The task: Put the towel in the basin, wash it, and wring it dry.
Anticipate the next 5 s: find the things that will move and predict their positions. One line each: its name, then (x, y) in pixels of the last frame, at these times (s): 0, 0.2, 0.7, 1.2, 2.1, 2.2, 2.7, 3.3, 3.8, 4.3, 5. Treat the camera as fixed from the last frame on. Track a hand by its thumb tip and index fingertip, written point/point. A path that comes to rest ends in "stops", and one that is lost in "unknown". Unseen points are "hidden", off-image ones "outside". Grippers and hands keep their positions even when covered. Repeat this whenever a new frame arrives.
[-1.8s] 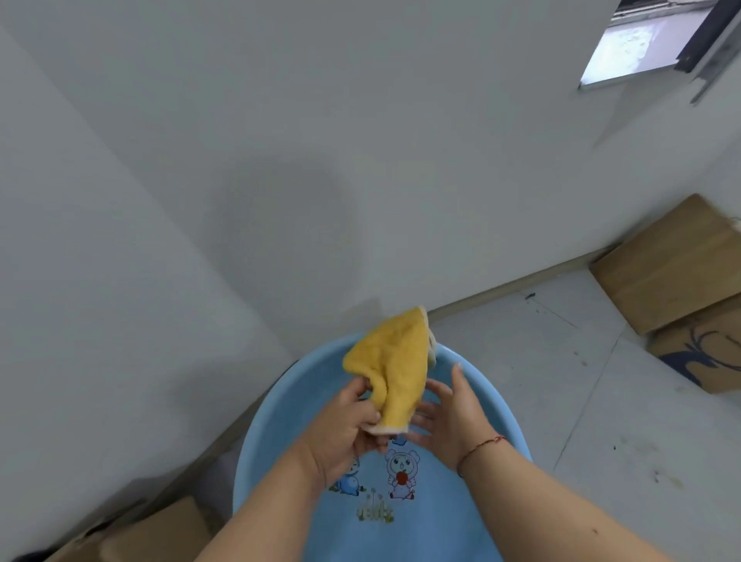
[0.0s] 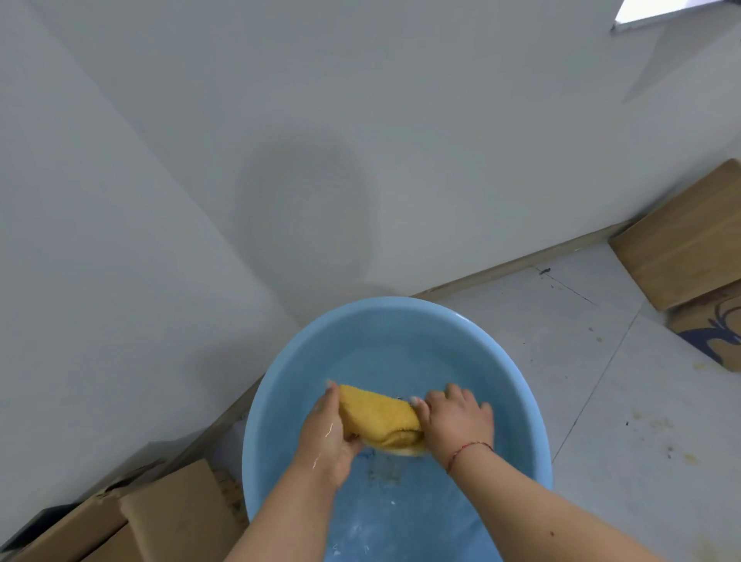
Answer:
yellow towel with white trim: (381, 419) (377, 427) (400, 396) (391, 383) (386, 395) (400, 404) (406, 424) (403, 428) (405, 428) (412, 359) (625, 275)
left hand: (340, 378)/(359, 386) (341, 441)/(335, 384) (397, 389)/(396, 370) (360, 357)/(395, 366) (386, 366)/(381, 381) (401, 351)/(404, 369) (434, 358)/(398, 359) (383, 399)/(384, 401) (386, 404)/(392, 400) (413, 323)/(408, 336) (662, 263)/(606, 234)
right hand: (412, 396)/(425, 406) (427, 462)/(424, 429) (418, 401)/(406, 384) unknown

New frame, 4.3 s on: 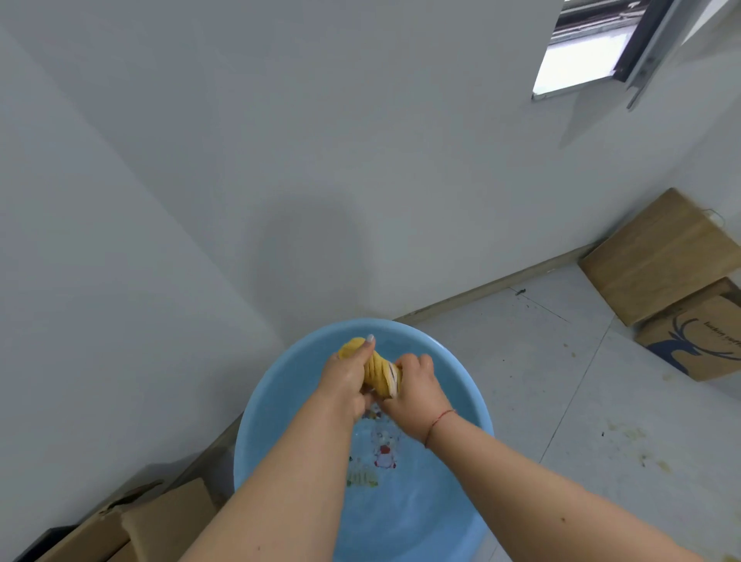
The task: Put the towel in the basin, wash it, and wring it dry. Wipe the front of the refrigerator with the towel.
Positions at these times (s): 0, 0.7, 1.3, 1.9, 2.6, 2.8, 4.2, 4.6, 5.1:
yellow towel with white trim: (376, 370) (477, 294) outside hidden hidden hidden hidden hidden hidden
left hand: (377, 338)/(374, 350) (487, 286)/(479, 267) (728, 145)/(692, 218) unknown
right hand: (380, 397)/(391, 377) (476, 264)/(471, 209) outside unknown

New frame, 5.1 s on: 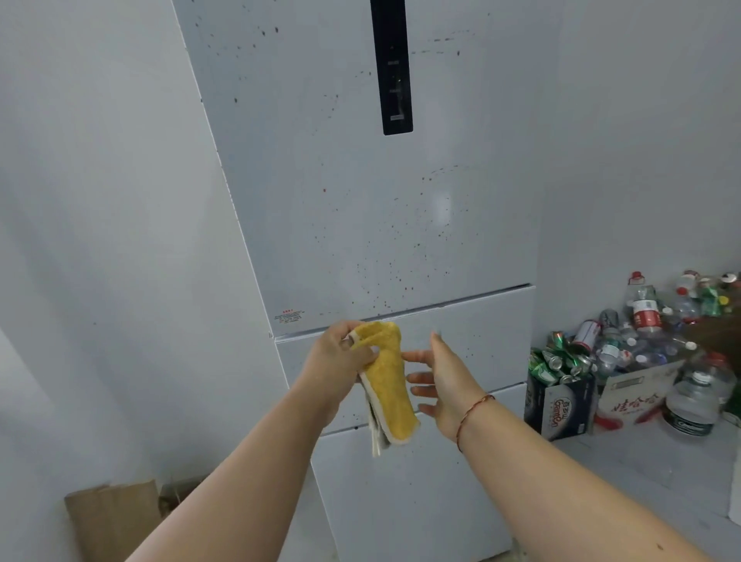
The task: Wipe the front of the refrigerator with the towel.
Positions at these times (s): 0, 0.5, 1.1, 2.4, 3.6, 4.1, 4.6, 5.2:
yellow towel with white trim: (386, 382) (407, 251) (423, 35) (281, 15) (238, 118) outside outside outside
left hand: (376, 347)/(377, 332) (328, 218)/(341, 209) (267, 67)/(261, 35) outside outside outside outside outside
right hand: (437, 328)/(395, 356) (452, 230)/(416, 219) (408, 9)/outside (256, 24)/outside (219, 143)/(195, 107) outside outside outside

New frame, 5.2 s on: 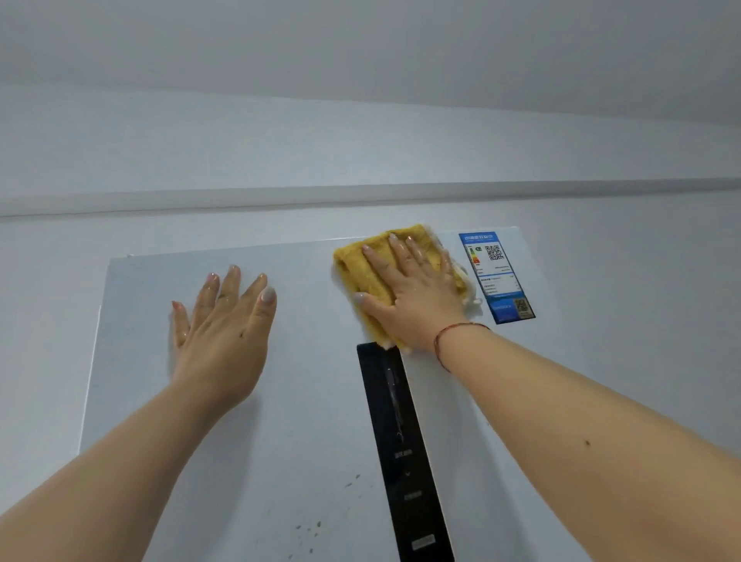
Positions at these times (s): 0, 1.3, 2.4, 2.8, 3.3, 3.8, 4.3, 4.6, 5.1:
yellow towel with white trim: (396, 282) (437, 457) (378, 557) (416, 545) outside outside outside outside outside
left hand: (265, 290)/(258, 267) (293, 351)/(287, 328) (283, 381)/(301, 366) (309, 428)/(322, 431) (456, 542)/(413, 546) outside outside outside (324, 542)/(324, 493)
right hand: (362, 291)/(367, 244) (410, 500)/(396, 426) outside/(345, 506) (406, 483)/(378, 460) (399, 480)/(342, 517) outside outside outside outside

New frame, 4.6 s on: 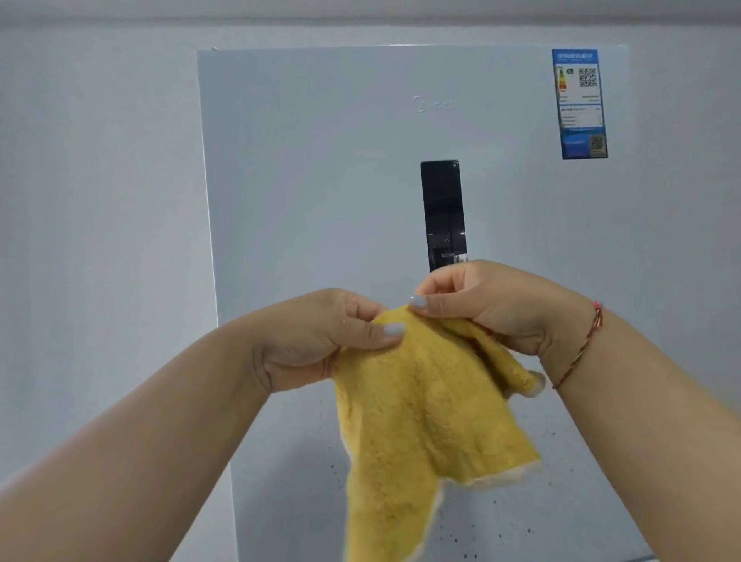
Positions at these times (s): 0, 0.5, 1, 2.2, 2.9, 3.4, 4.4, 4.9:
yellow towel with white trim: (423, 417) (417, 397) (531, 338) (379, 330) (404, 375) (565, 389) (291, 508) (543, 440)
left hand: (404, 334)/(410, 349) (391, 276)/(389, 258) (460, 270)/(454, 255) (323, 264)/(336, 235) (336, 285)/(331, 243) (343, 293)/(336, 246) (313, 364)/(325, 332) (313, 363)/(321, 329)
right hand: (404, 303)/(409, 318) (418, 352)/(414, 358) (554, 305)/(514, 300) (340, 356)/(353, 317) (380, 401)/(382, 355) (560, 390)/(597, 373) (285, 547)/(272, 503) (520, 453)/(544, 414)

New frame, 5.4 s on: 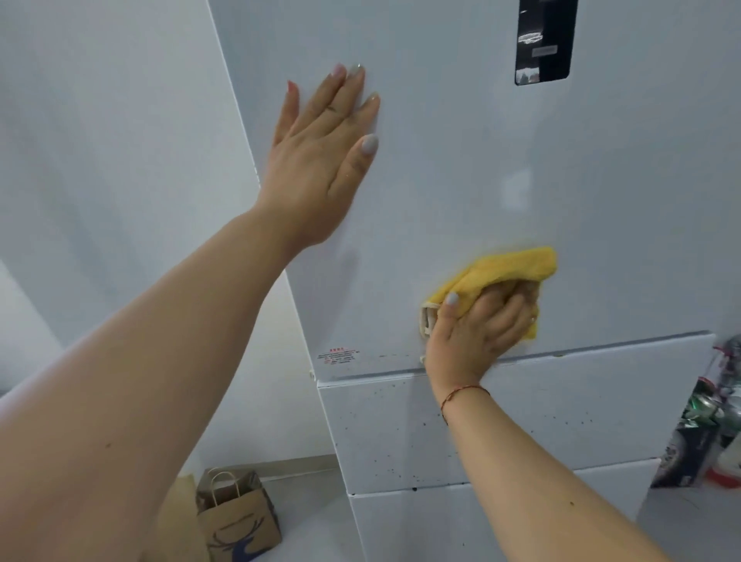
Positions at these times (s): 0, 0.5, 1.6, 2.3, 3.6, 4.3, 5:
yellow towel with white trim: (487, 291) (327, 330) (674, 283) (685, 102) (325, 252) (476, 344) (713, 336)
left hand: (368, 131)/(368, 89) (396, 145)/(398, 110) (539, 157)/(524, 125) (534, 126)/(515, 104) (262, 118)/(289, 102) (428, 192)/(438, 171) (491, 189)/(496, 171)
right hand: (457, 287)/(494, 276) (323, 372)/(305, 330) (659, 290)/(695, 257) (639, 108)/(705, 51) (302, 295)/(282, 246) (487, 367)/(463, 347) (693, 336)/(711, 324)

